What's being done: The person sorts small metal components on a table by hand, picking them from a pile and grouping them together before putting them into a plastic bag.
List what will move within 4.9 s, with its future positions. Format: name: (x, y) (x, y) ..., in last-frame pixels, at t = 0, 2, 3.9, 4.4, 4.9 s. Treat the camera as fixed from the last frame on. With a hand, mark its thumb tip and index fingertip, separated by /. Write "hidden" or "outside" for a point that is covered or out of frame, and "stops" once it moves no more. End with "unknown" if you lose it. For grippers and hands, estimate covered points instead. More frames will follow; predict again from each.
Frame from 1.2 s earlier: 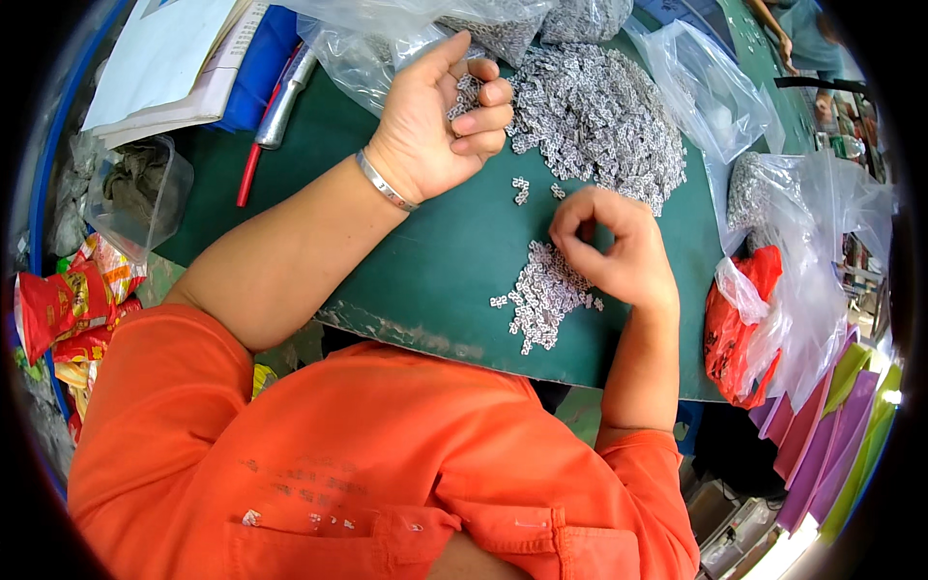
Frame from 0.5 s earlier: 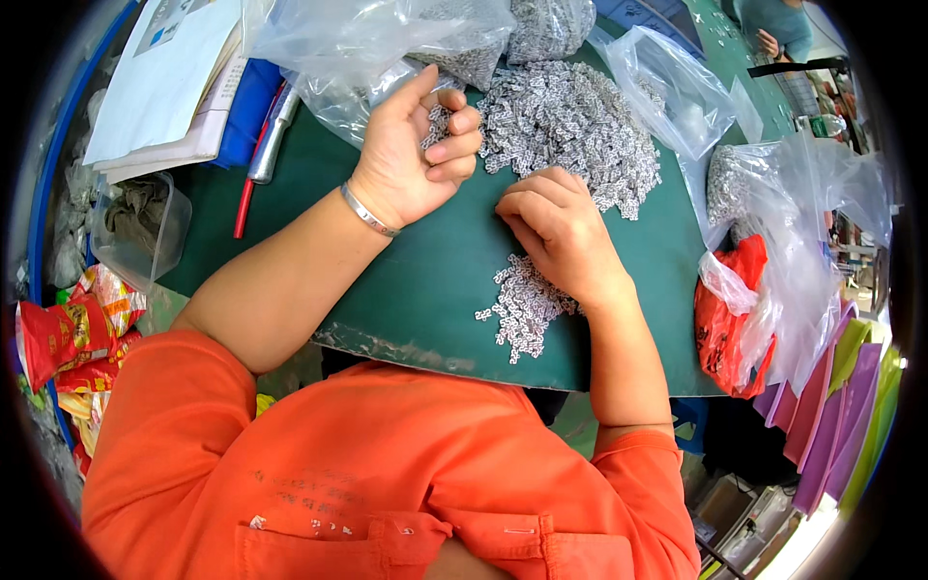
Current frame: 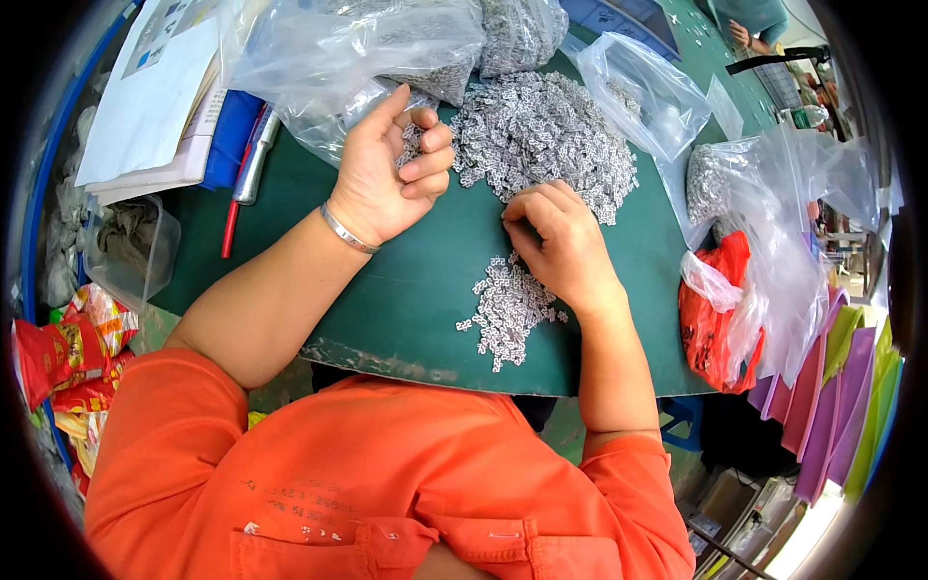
right hand: (513, 227)/(519, 218) (542, 222)/(536, 210) (530, 253)/(523, 244) (543, 268)/(539, 261) (477, 236)/(466, 222)

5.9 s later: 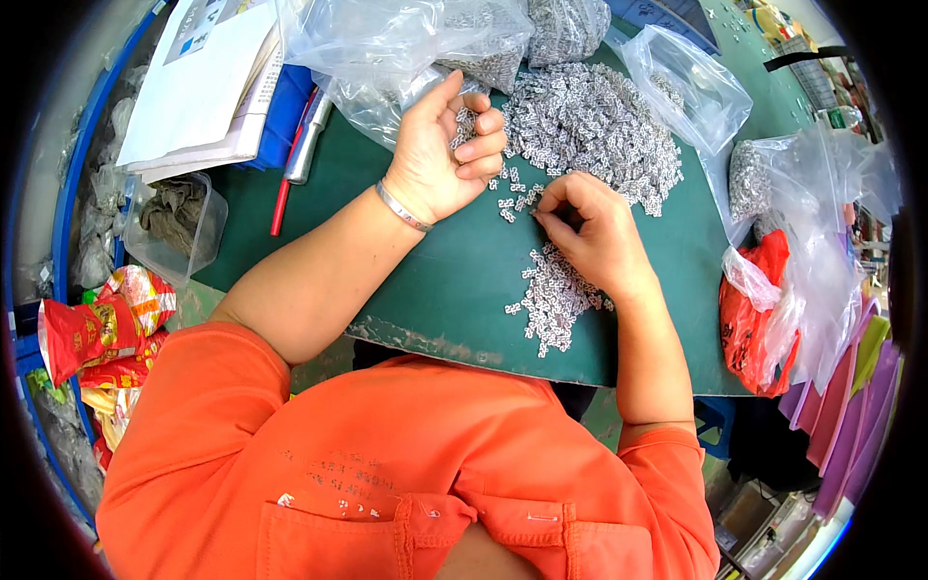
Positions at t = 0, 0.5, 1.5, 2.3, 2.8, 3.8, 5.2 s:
handful of small metal components: (463, 128) (466, 128) (464, 128) (463, 125) (453, 120) (457, 121) (485, 139)
left hand: (455, 74)/(480, 103) (457, 74)/(483, 104) (457, 74)/(483, 103) (455, 71)/(473, 104) (452, 66)/(456, 103) (455, 66)/(468, 102) (495, 99)/(504, 126)
right hand: (549, 222)/(553, 209) (561, 225)/(559, 214) (526, 256)/(516, 236) (528, 200)/(524, 188) (529, 179)/(520, 169) (526, 192)/(520, 181) (538, 175)/(535, 165)

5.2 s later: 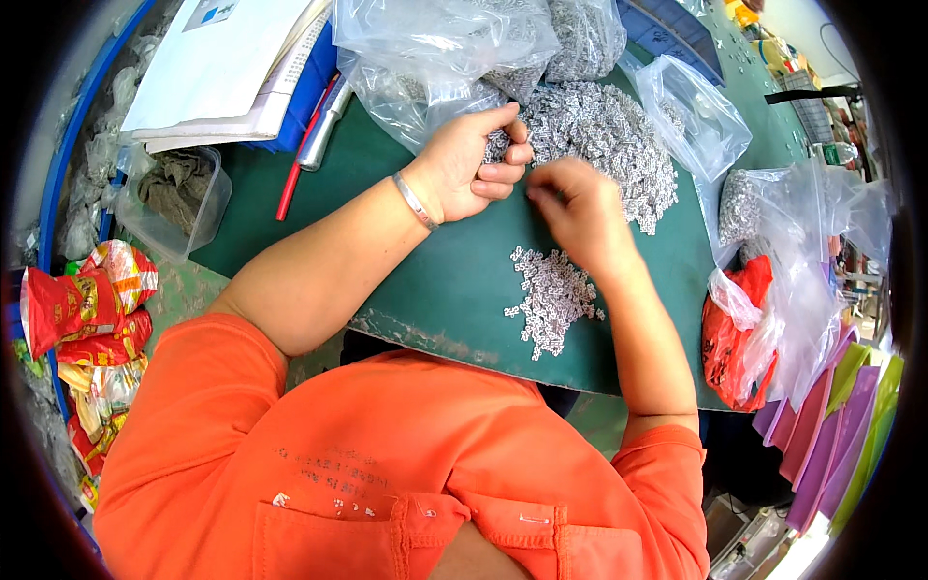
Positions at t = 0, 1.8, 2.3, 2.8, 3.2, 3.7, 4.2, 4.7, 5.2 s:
small pile of metal components: (552, 299) (552, 299) (552, 299) (552, 299) (543, 300) (510, 275) (551, 325) stops
left hand: (510, 108)/(517, 135) outside outside outside (502, 337)/(527, 239) (502, 290)/(517, 261) (501, 292)/(517, 262) (503, 301)/(511, 257) (516, 289)/(533, 251)

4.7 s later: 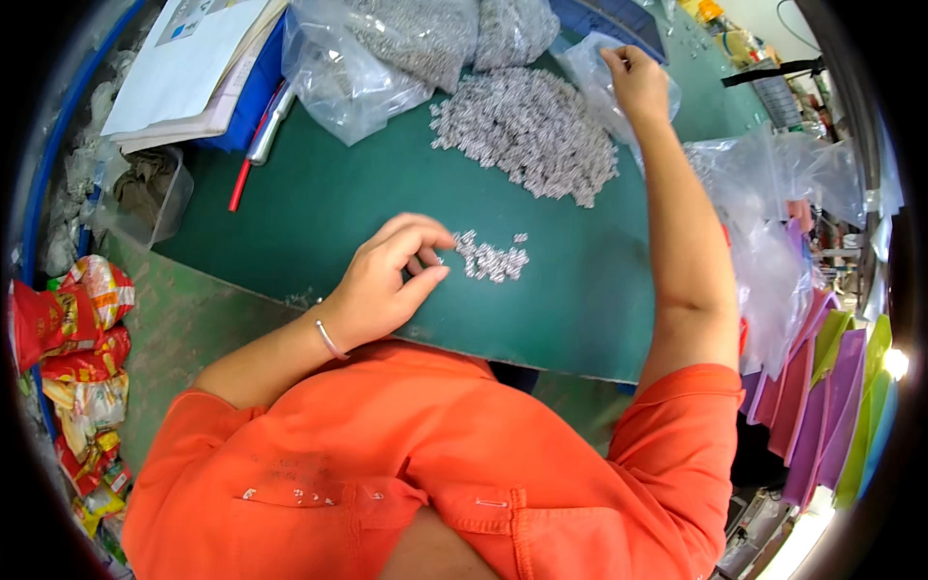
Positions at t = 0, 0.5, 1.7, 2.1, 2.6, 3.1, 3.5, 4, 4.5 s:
left hand: (439, 277)/(444, 234) (455, 267)/(468, 228) (463, 267)/(469, 257) (500, 234)/(511, 218) (484, 272)/(486, 263) (499, 223)/(508, 211) (497, 249)/(503, 242) (501, 236)/(505, 220) (483, 274)/(486, 266)
right hand: (603, 51)/(613, 57) (549, 205)/(538, 190) (543, 234)/(541, 223) (533, 234)/(538, 227) (531, 216)/(532, 200) (541, 224)/(540, 212) (544, 236)/(545, 226) (533, 225)/(533, 214) (545, 264)/(530, 252)

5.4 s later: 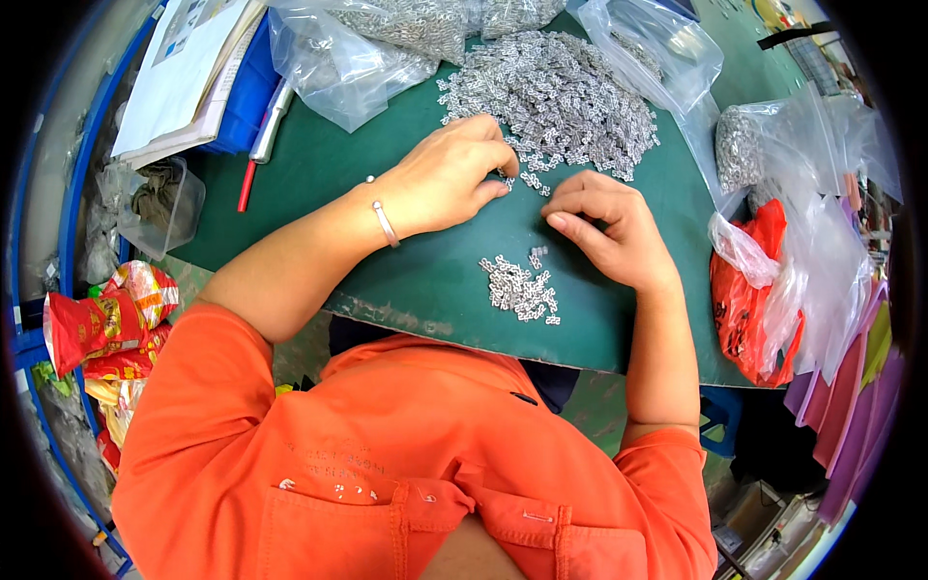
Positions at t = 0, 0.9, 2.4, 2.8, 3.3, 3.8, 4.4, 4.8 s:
left hand: (499, 185)/(509, 166) (501, 173)/(505, 159) (519, 141)/(527, 176) (495, 117)/(492, 115) (499, 140)/(494, 131) (502, 142)/(498, 134) (474, 99)/(480, 101) (483, 106)/(488, 105)
right hand: (556, 225)/(557, 214) (542, 186)/(543, 177) (535, 174)/(529, 165) (559, 165)/(538, 153) (565, 172)/(559, 159) (590, 169)/(583, 157) (568, 188)/(565, 181) (568, 225)/(562, 217)

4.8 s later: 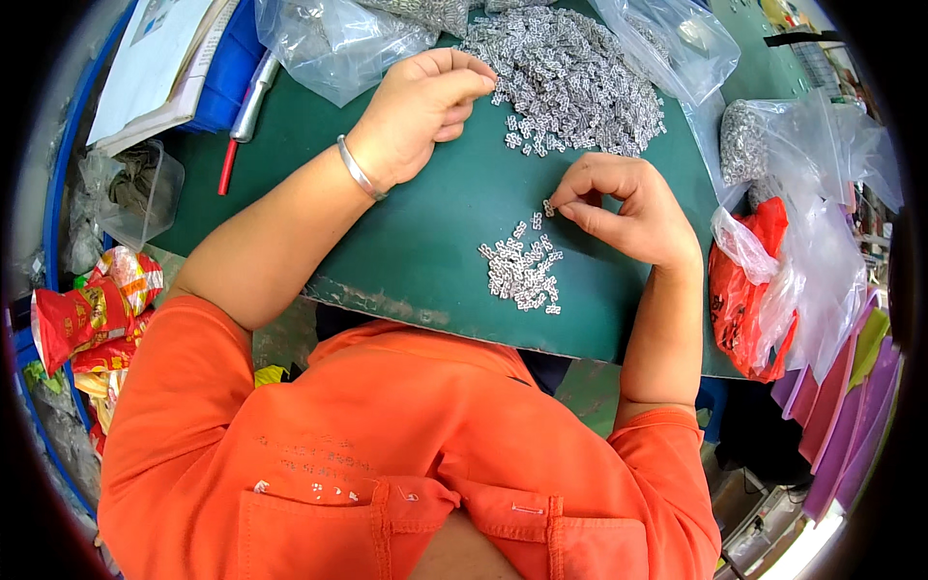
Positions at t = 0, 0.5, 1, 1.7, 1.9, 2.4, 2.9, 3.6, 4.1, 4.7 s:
left hand: (487, 83)/(491, 82) (502, 152)/(501, 137) (508, 152)/(510, 135) (493, 96)/(501, 128) (496, 101)/(504, 124) (481, 93)/(511, 127) (490, 108)/(507, 110) (480, 243)/(486, 233) (482, 144)/(493, 128) (494, 164)/(497, 149)
right hand: (572, 212)/(565, 204) (557, 169)/(554, 156) (539, 168)/(540, 154) (550, 150)/(544, 139) (534, 170)/(530, 162) (582, 145)/(573, 131) (539, 183)/(540, 170) (561, 241)/(544, 233) (576, 162)/(548, 129) (558, 206)/(559, 196)

